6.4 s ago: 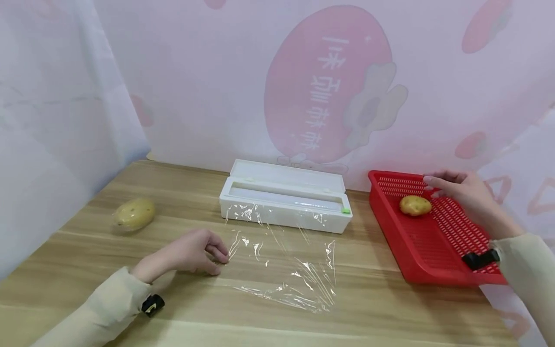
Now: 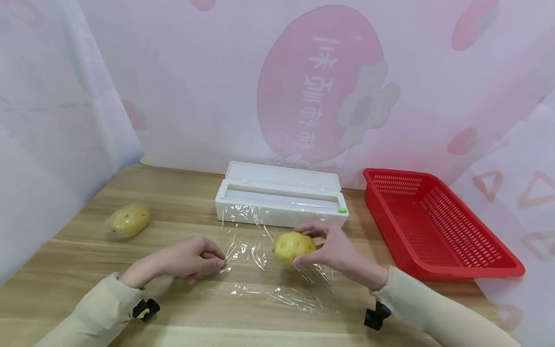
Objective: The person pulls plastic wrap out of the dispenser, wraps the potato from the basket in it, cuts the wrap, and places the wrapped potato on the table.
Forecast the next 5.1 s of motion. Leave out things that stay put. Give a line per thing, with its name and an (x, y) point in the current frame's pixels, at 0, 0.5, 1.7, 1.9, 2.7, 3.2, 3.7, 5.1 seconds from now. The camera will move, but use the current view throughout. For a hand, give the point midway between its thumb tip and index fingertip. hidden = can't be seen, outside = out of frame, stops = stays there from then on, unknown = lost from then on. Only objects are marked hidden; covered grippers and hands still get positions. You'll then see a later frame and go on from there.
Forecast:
yellow potato: (294, 248) (277, 266) (271, 269) stops
left hand: (216, 262) (216, 262) (211, 300) (213, 298) (213, 288) stops
right hand: (285, 245) (267, 263) (286, 264) (293, 270) (304, 311) (306, 306) (318, 305) (319, 292)

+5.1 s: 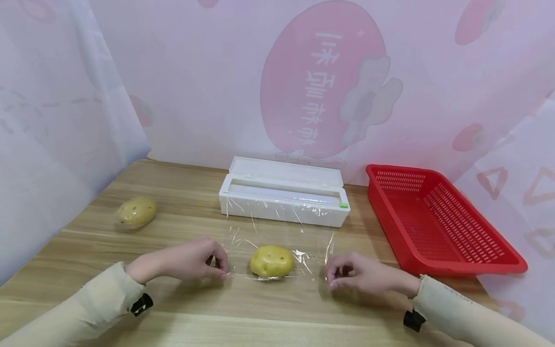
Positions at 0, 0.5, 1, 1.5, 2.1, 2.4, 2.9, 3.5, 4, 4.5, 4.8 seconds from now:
yellow potato: (272, 261) (272, 261) (274, 262) (274, 253) (274, 241) (275, 242) (274, 245) (276, 239) stops
sheet of clear plastic wrap: (278, 250) (280, 246) (283, 246) (283, 244) (276, 237) (276, 238) (275, 239) (276, 234) stops
left hand: (214, 277) (226, 259) (264, 265) (263, 251) (262, 236) stops
right hand: (320, 285) (319, 259) (318, 252) (323, 251) (281, 249) (274, 245) (271, 243) (273, 234) (273, 234) stops

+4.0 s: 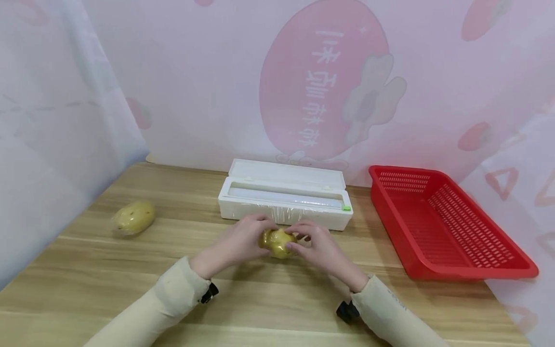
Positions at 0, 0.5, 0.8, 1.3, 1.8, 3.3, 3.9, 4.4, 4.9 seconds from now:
yellow potato: (278, 243) (276, 243) (277, 242) (275, 238) (275, 233) (278, 226) (279, 224) (277, 229) (279, 229)
sheet of clear plastic wrap: (279, 236) (277, 235) (278, 235) (276, 233) (276, 230) (278, 224) (279, 223) (278, 227) (281, 228)
left hand: (265, 241) (262, 244) (263, 242) (263, 240) (259, 225) (264, 227) (258, 220) (257, 226) (262, 226)
right hand: (275, 239) (277, 242) (279, 240) (267, 241) (267, 235) (274, 230) (277, 227) (278, 232) (292, 217)

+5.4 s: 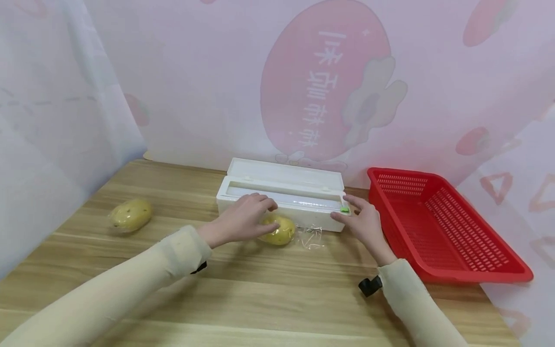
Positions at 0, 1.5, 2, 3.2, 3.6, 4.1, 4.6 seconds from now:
small green slide cutter: (344, 210) (348, 210) (344, 209) (272, 200) (248, 197) (224, 193) (223, 194)
left hand: (267, 217) (335, 211) (329, 211) (261, 202) (236, 198) (212, 195) (226, 198)

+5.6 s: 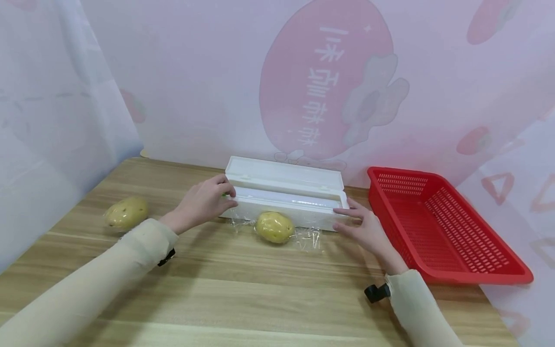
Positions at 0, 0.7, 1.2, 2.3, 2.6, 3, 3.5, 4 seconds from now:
left hand: (226, 201) (223, 208) (224, 221) (227, 230) (231, 230) (232, 232) (231, 232) (243, 226)
right hand: (323, 215) (320, 229) (320, 231) (305, 238) (305, 240) (304, 239) (306, 240) (303, 231)

